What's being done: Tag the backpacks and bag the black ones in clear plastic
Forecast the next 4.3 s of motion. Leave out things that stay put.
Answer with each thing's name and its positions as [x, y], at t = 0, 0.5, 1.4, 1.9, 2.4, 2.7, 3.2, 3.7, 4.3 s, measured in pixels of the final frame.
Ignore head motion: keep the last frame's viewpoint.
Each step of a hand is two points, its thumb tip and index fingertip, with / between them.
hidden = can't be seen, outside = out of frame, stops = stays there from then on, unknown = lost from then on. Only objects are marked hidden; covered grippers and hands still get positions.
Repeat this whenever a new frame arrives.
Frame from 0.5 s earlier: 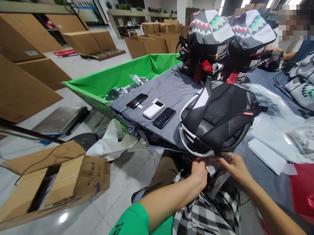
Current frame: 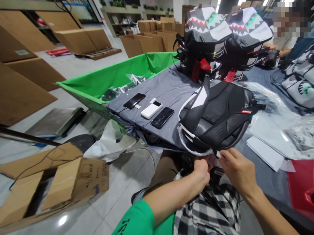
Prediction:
right hand: [221, 154]/[220, 157] [214, 163]/[212, 160] [217, 156]/[215, 159] [215, 158]/[214, 158] [215, 157]/[215, 159] [217, 156]/[216, 159] [217, 156]/[216, 159] [220, 157]/[219, 159] [219, 153]/[219, 158]

